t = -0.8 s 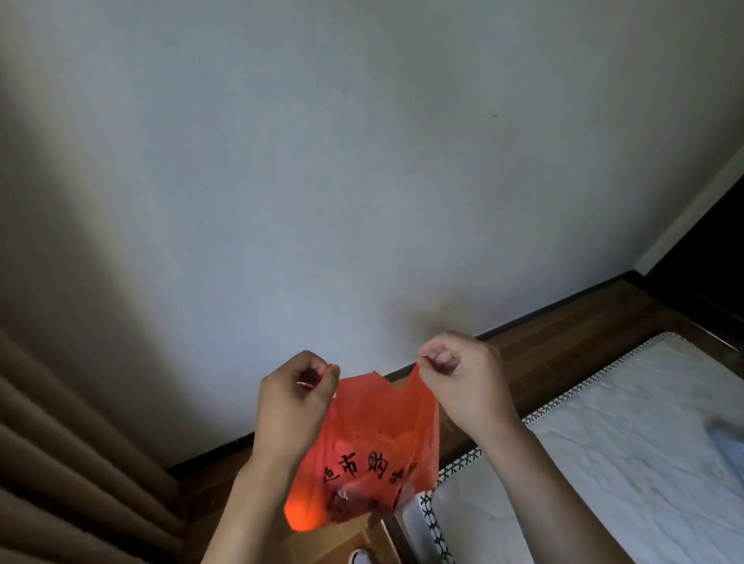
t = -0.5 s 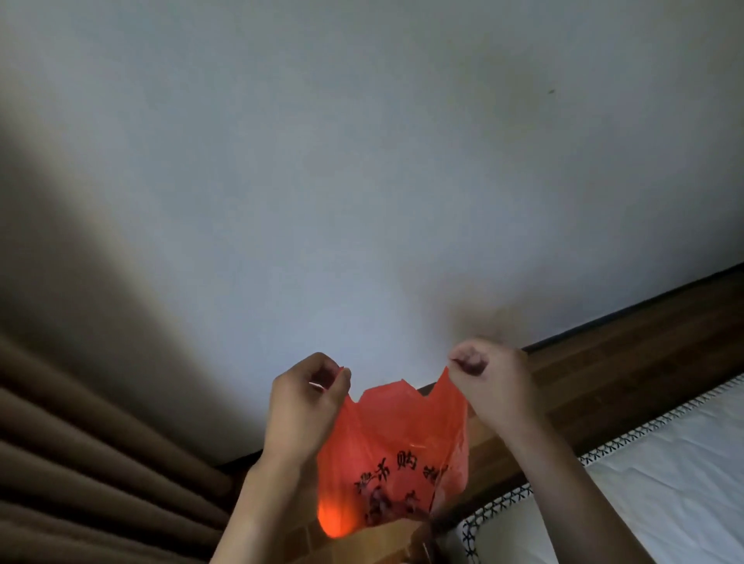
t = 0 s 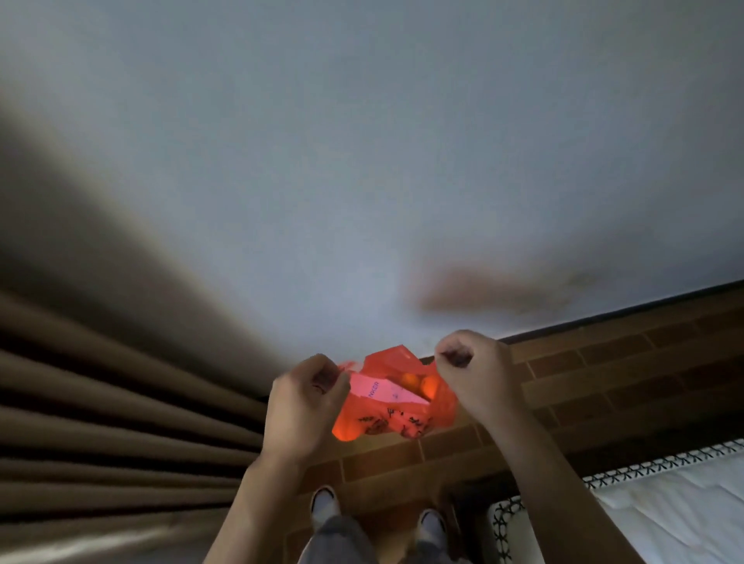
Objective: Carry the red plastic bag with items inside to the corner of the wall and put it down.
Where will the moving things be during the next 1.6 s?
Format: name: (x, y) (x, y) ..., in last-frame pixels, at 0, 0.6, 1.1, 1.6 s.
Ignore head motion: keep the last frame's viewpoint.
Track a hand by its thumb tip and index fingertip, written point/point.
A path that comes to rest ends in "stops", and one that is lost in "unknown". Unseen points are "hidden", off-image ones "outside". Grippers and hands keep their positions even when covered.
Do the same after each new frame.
red plastic bag with items: (393, 398) (325, 381) (324, 379) (337, 386)
left hand: (347, 372)/(338, 385) (300, 379)/(294, 386) (306, 384)/(305, 387) (322, 384)/(320, 386)
right hand: (442, 360)/(436, 357) (359, 370)/(352, 366) (351, 381)/(347, 378) (356, 376)/(352, 374)

